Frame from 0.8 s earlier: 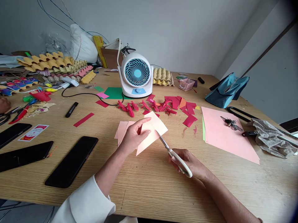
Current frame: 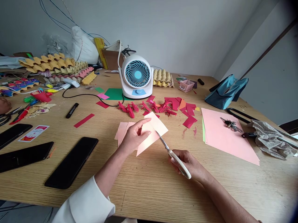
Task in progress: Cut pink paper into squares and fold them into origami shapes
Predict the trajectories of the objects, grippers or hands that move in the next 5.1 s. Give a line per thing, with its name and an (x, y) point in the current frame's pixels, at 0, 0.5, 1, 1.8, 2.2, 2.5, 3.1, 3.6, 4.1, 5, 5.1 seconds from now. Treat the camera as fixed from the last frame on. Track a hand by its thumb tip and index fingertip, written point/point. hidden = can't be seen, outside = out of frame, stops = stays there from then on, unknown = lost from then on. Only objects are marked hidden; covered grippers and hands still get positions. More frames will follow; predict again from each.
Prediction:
folded pink paper triangle: (150, 138) (152, 140) (152, 139) (154, 141) (154, 142) (153, 142) (153, 143) (155, 145) (155, 145) (155, 147) (155, 147)
left hand: (151, 132)/(150, 119) (153, 135)/(154, 122) (153, 135)/(153, 121) (155, 137)/(153, 120) (155, 137)/(154, 120) (156, 137)/(153, 119) (157, 138)/(154, 120) (158, 140)/(156, 122) (159, 139)/(155, 120) (155, 133)/(150, 139) (155, 133)/(150, 139)

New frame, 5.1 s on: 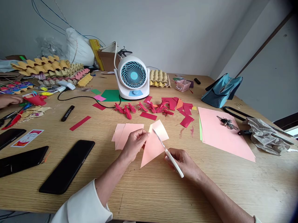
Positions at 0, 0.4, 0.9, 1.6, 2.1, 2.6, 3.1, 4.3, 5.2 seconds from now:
white-handled scissors: (168, 153) (168, 153) (168, 153) (169, 154) (169, 154) (189, 132) (216, 136) (218, 141) (218, 141)
folded pink paper triangle: (152, 148) (152, 149) (152, 149) (154, 152) (154, 152) (155, 149) (159, 144) (162, 135) (177, 132)
small pink paper strip: (160, 129) (162, 131) (163, 132) (161, 130) (158, 126) (138, 128) stops
left hand: (152, 134)/(147, 140) (152, 134)/(148, 140) (153, 135)/(148, 141) (154, 136)/(149, 143) (155, 137)/(149, 144) (155, 136)/(151, 141) (156, 137)/(152, 138) (150, 132)/(147, 135) (135, 131)/(138, 125)
right hand: (165, 157)/(171, 164) (164, 157)/(171, 164) (164, 157)/(172, 164) (164, 156)/(171, 163) (164, 155)/(171, 162) (190, 140)/(194, 143) (209, 135)/(212, 136) (170, 146)/(173, 150) (188, 140)/(189, 143)

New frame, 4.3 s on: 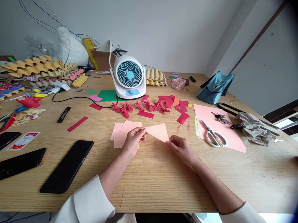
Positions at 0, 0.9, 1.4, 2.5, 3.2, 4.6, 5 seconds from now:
folded pink paper triangle: (159, 132) (174, 129) stops
small pink paper strip: (135, 125) (135, 125) (135, 125) (128, 127) (129, 127) (130, 125) (129, 125)
left hand: (147, 129)/(145, 132) (133, 130)/(135, 124) (134, 128)/(135, 125) (136, 135)/(130, 120) (136, 134)/(129, 121) (128, 130)/(127, 121) (129, 130)/(128, 121)
right hand: (167, 142)/(170, 146) (184, 135)/(186, 138) (181, 135)/(180, 137) (137, 127)/(139, 125) (137, 127)/(138, 123) (135, 126)/(137, 122) (131, 128)/(135, 122)

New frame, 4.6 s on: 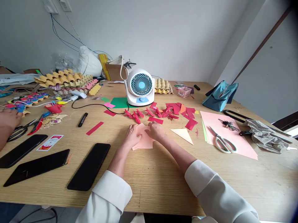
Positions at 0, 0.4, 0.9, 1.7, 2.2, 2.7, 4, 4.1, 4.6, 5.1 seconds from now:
small pink paper strip: (144, 129) (142, 129) (141, 128) (184, 122) (185, 118) stops
pink rectangular paper sheet: (145, 142) (145, 142) (145, 142) (145, 142) (145, 142) (145, 142) (153, 144) (153, 144) (155, 144) (160, 141)
left hand: (140, 135)/(139, 126) (141, 134)/(140, 126) (141, 135)/(139, 126) (140, 134)/(139, 125) (143, 137)/(140, 127) (143, 135)/(135, 128) (150, 133)/(146, 130) (152, 138)/(146, 132) (154, 142)/(150, 129) (154, 132)/(150, 124)
right hand: (147, 131)/(148, 128) (143, 133)/(146, 127) (144, 126)/(144, 125) (188, 125)/(184, 124) (187, 125)/(183, 119) (168, 140)/(164, 139) (165, 142)/(163, 137) (162, 142)/(162, 134) (160, 140)/(162, 135) (167, 134)/(167, 128)

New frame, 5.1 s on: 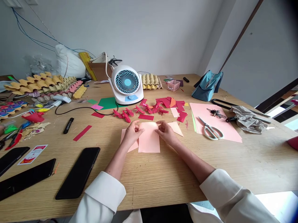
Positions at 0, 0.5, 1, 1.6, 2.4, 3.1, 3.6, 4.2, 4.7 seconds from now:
pink rectangular paper sheet: (149, 138) (151, 131) (152, 126) (149, 127) (149, 137) (151, 145) (150, 145) (152, 147) (152, 144)
left hand: (144, 129)/(140, 121) (142, 127)/(140, 126) (151, 131)/(147, 132) (145, 128)/(143, 126) (142, 130)/(139, 128) (149, 139)/(148, 139) (147, 140)/(152, 143) (156, 141)/(153, 143) (152, 136)/(150, 139)
right hand: (156, 130)/(157, 124) (159, 135)/(159, 132) (160, 133)/(162, 129) (158, 136)/(161, 140) (165, 133)/(160, 124) (162, 142)/(161, 141) (162, 143)/(163, 144) (160, 140)/(162, 141) (162, 135)/(165, 135)

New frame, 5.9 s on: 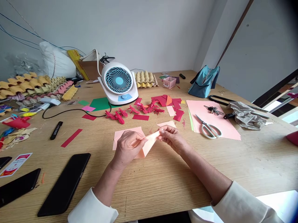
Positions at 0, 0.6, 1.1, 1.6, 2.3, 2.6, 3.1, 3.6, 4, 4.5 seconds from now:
pink rectangular paper sheet: (149, 143) (149, 142) (149, 142) (148, 142) (149, 152) (152, 158) (152, 159) (151, 159) (154, 152) (152, 152)
left hand: (145, 139)/(142, 142) (145, 139)/(143, 142) (144, 139)/(142, 142) (144, 138)/(142, 140) (148, 145)/(147, 144) (152, 149)/(152, 146) (152, 150)/(152, 148) (151, 149)/(152, 148) (154, 165)/(160, 157) (152, 167)/(160, 157)
right hand: (160, 131)/(161, 131) (162, 130)/(160, 130) (163, 130)/(160, 130) (162, 129)/(161, 131) (166, 144)/(163, 145) (170, 148)/(164, 150) (168, 149)/(164, 153) (167, 150)/(165, 156) (167, 151)/(166, 156) (165, 151)/(163, 156)

